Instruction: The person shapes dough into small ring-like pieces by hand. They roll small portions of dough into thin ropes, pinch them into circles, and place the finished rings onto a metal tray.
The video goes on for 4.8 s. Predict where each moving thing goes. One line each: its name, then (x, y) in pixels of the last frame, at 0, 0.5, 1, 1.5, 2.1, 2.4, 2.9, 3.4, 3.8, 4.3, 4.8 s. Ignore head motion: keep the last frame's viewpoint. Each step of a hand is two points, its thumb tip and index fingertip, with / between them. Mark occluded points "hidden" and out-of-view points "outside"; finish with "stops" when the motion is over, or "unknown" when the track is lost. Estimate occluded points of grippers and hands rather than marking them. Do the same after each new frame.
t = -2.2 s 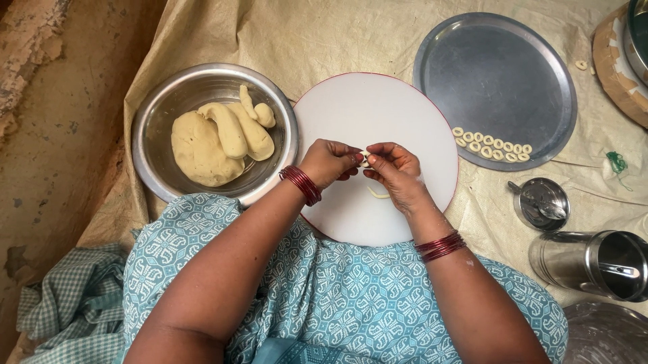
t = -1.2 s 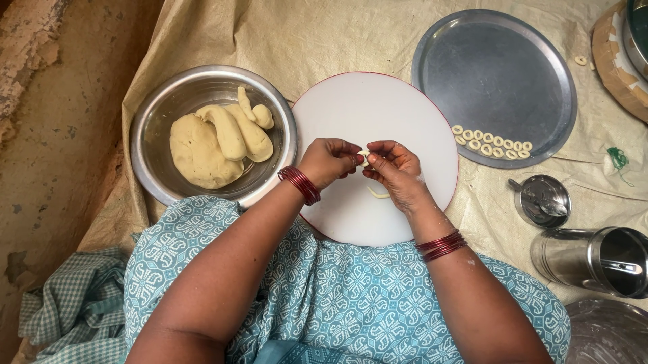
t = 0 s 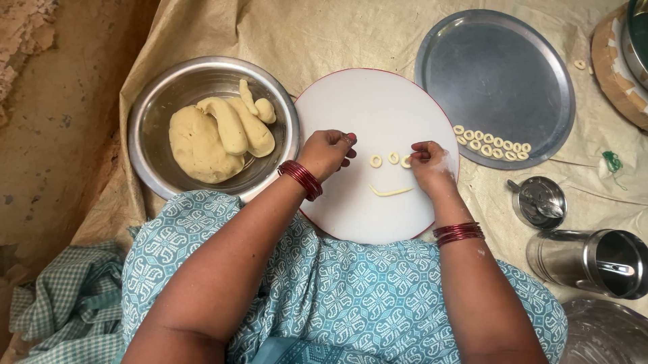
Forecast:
thin dough rope / ring: (389, 192) (384, 192) (370, 169) (369, 164) (368, 137) (350, 122) (353, 96) (369, 102) (372, 104) (374, 103) (381, 99)
left hand: (354, 136)/(353, 149) (352, 138)/(351, 146) (365, 171)/(366, 172) (364, 162)/(362, 176) (364, 168)/(364, 178) (361, 160)/(363, 173) (351, 152)/(356, 151) (359, 155)/(359, 152) (355, 151)/(358, 143) (360, 152)/(359, 147) (364, 152)/(364, 146)
right hand: (410, 161)/(413, 152) (398, 197)/(395, 183) (375, 176)/(371, 167) (370, 173)/(367, 164) (369, 179)/(366, 170) (380, 174)/(374, 170) (378, 169)/(376, 164) (362, 172)/(369, 159) (371, 167)/(375, 156) (391, 157)/(389, 146) (390, 156)/(392, 139)

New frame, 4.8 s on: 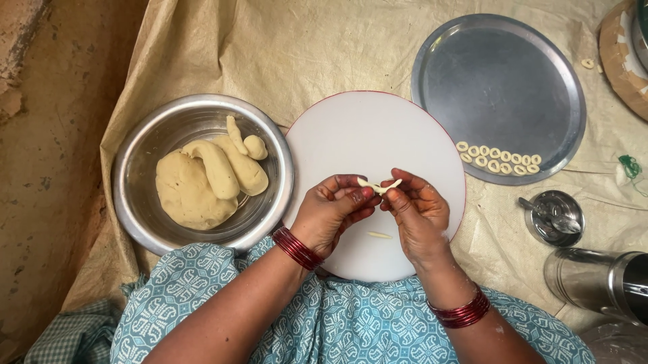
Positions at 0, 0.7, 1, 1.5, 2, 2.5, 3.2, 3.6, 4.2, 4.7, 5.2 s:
thin dough rope / ring: (380, 188) (382, 189) (386, 192) (362, 214) hidden hidden (371, 233) (381, 229) (390, 188) (393, 191) (392, 194)
left hand: (364, 191)/(363, 183) (360, 185)/(363, 175) (367, 193)/(367, 183) (332, 172)/(385, 177) (342, 196)/(405, 171) (333, 195)/(389, 173) (336, 195)/(404, 193) (333, 181)/(397, 181) (373, 190)/(380, 178) (376, 192)/(377, 179) (373, 189)/(377, 171)
right hand: (393, 193)/(393, 173) (397, 195)/(397, 173) (388, 203)/(400, 171) (371, 230)/(370, 191) (374, 244)/(380, 186) (382, 236)/(388, 180) (383, 195)/(409, 147) (388, 230)/(395, 220) (408, 197)/(399, 185) (414, 199)/(419, 185) (412, 199)/(408, 186)

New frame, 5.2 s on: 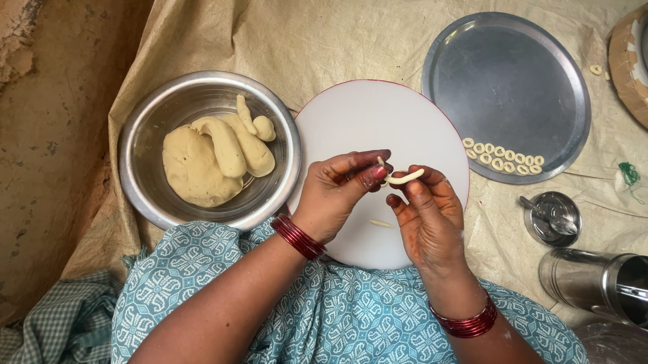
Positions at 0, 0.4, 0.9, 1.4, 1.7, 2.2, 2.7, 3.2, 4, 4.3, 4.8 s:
thin dough rope / ring: (398, 179) (403, 177) (390, 183) (391, 181) (393, 184) (388, 180) (395, 179) (394, 178) (442, 180) (433, 179) (433, 186)
left hand: (380, 173)/(385, 155) (383, 182)/(388, 168) (382, 186)/(394, 166) (380, 188)/(383, 173) (382, 183)/(386, 160) (378, 187)/(383, 174) (382, 188)/(388, 180) (375, 184)/(383, 167) (367, 174)/(365, 159) (357, 163)/(354, 146) (359, 165)/(358, 153)
right hand: (417, 185)/(414, 172) (416, 183)/(412, 172) (404, 186)/(396, 175) (394, 190)/(397, 171) (402, 183)/(407, 162) (397, 189)/(405, 161) (402, 186)/(409, 164) (399, 187)/(407, 167) (443, 185)/(446, 170) (430, 182)/(435, 167) (384, 229)/(389, 219)

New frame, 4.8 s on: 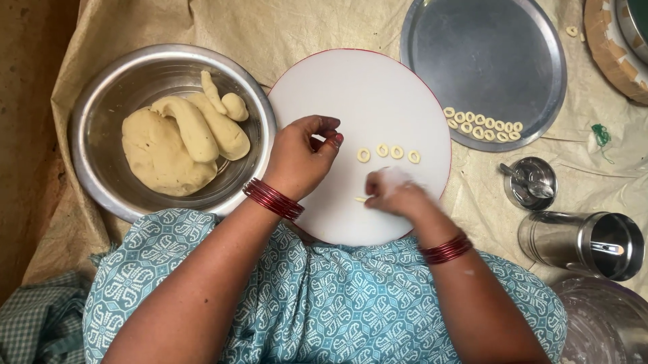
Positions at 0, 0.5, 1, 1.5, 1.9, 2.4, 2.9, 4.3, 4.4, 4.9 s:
short dough piece / ring: (362, 200) (344, 169) (364, 157) (368, 159) (364, 153) (365, 153) (372, 149) hidden hidden (389, 230)
left hand: (338, 139)/(337, 126) (311, 115)/(347, 129) (228, 114)/(215, 105) (226, 121)/(216, 113) (338, 155)/(342, 146) (356, 161)/(334, 148) (345, 129)/(342, 131) (284, 114)/(321, 89) (288, 115)/(355, 109) (341, 150)/(414, 134)
right hand: (368, 204)/(372, 193) (345, 173)/(344, 164) (370, 153)/(366, 140) (364, 154)/(358, 145) (368, 152)/(358, 141) (371, 148)/(355, 147) (373, 149)/(368, 135) (362, 238)/(350, 164) (346, 233)/(352, 157) (416, 175)/(442, 118)

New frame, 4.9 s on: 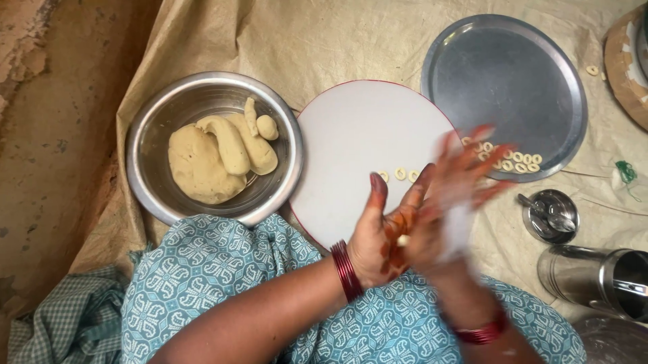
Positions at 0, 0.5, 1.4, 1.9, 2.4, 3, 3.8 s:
short dough piece / ring: (403, 241) hidden hidden (398, 222) (416, 175) (412, 165) (409, 169)
left hand: (362, 172)/(432, 161) (361, 175)/(412, 156) (361, 177)/(399, 167) (354, 165)/(432, 178) (393, 163)/(415, 160) (387, 160)/(394, 145) (385, 158)/(388, 146)
right hand: (431, 199)/(458, 148) (406, 239)/(422, 172) (407, 213)/(421, 157) (456, 156)/(446, 149) (425, 172)/(424, 165) (427, 171)/(419, 169) (431, 181)/(437, 167)

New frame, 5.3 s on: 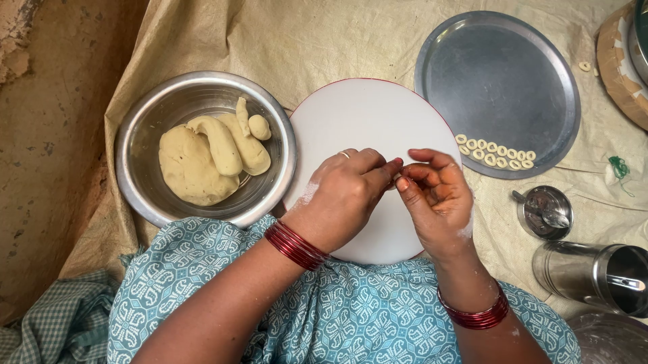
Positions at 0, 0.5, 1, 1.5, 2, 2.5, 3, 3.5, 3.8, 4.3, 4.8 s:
short dough piece / ring: hidden (394, 168) (394, 173) (398, 171) (410, 166) (442, 174) (445, 180) stops
left hand: (387, 180)/(397, 165) (385, 173)/(390, 159) (390, 177)/(396, 161) (389, 168)/(392, 160) (386, 169)/(386, 153) (349, 188)/(339, 168) (337, 196)/(329, 175) (350, 220)/(353, 188) (318, 238)/(287, 197) (313, 216)/(262, 180) (293, 187)/(275, 168)
right hand: (401, 183)/(411, 156) (397, 180)/(421, 144) (396, 185)/(416, 150) (404, 179)/(424, 139) (421, 175)/(445, 129) (442, 179)/(450, 148) (483, 153)/(501, 137) (513, 151)/(476, 145) (536, 169)/(526, 157) (581, 190)/(554, 187) (439, 204)/(432, 211)

